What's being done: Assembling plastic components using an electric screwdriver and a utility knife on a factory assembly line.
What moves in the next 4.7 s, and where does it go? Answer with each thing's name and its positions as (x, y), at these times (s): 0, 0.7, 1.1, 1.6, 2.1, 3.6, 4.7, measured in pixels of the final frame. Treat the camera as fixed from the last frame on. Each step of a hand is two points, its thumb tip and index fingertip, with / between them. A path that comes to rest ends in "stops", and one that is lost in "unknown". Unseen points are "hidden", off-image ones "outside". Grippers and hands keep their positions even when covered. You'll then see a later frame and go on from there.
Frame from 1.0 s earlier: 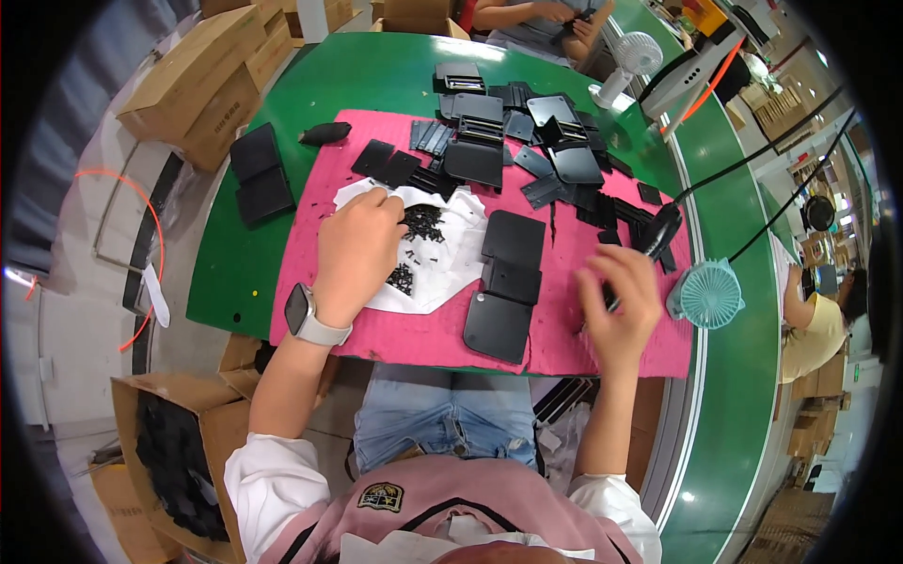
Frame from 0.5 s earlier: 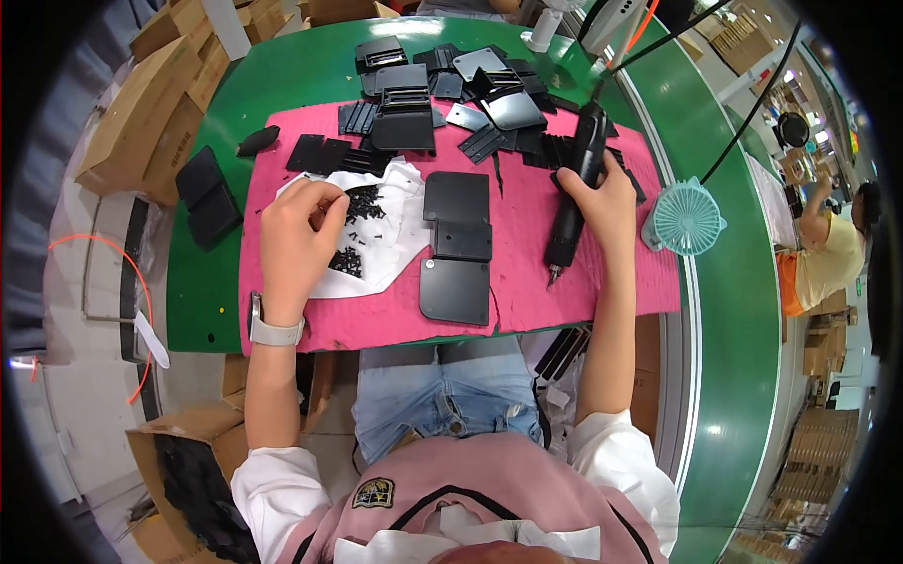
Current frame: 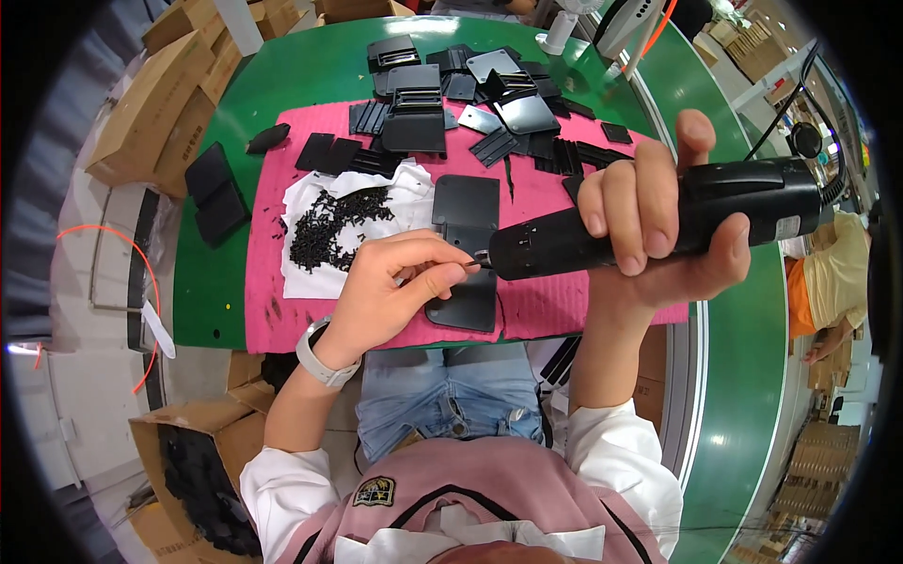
black electric screwdriver: (656, 219) (653, 200) (633, 187) (605, 163) (642, 221) (635, 243) (541, 145)
small black screw: (471, 264) (503, 252) (501, 240) hidden hidden hidden hidden
left hand: (457, 272)/(467, 264) (474, 268)/(452, 232) (455, 237)/(437, 217) (455, 237)/(433, 224) (427, 229)/(405, 223) (442, 263)/(445, 262) (453, 251)/(440, 235)
right hand: (749, 233)/(685, 105) (697, 193)/(645, 145) (635, 189)/(600, 149) (542, 183)/(541, 161) (604, 234)/(591, 171) (727, 259)/(673, 197) (451, 177)/(469, 148)

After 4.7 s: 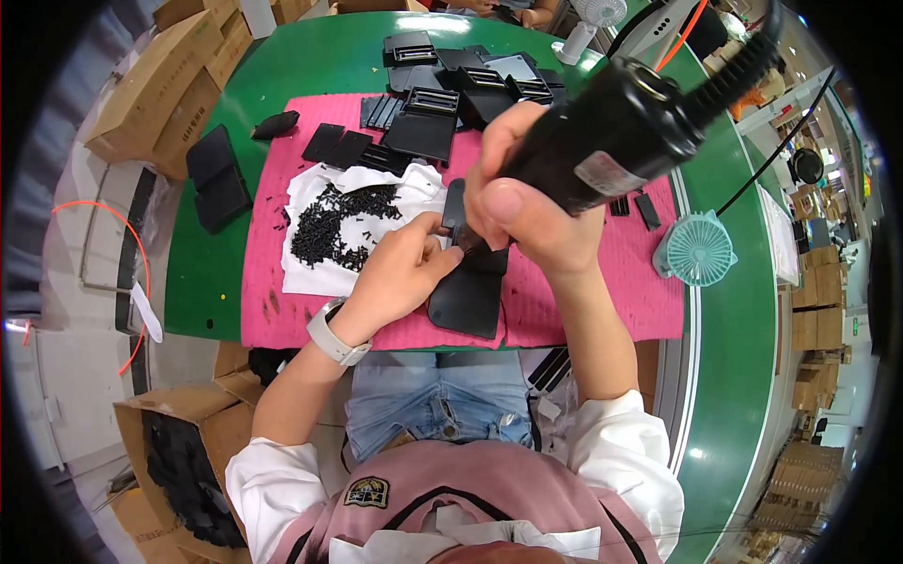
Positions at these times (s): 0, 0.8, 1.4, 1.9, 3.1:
black electric screwdriver: (571, 162) (622, 205) (588, 182) (618, 228) (618, 228)
black hinged plastic stand: (473, 261) (473, 261) (424, 304) (410, 313) hidden
left hand: (459, 255)/(446, 238) (465, 248)/(446, 231) (376, 291)/(408, 257) (395, 316)/(424, 284) (176, 462)/(170, 453)
right hand: (482, 186)/(497, 156) (577, 249)/(544, 167) (563, 190)/(606, 147) (412, 393)/(386, 382) (399, 406)/(371, 402)

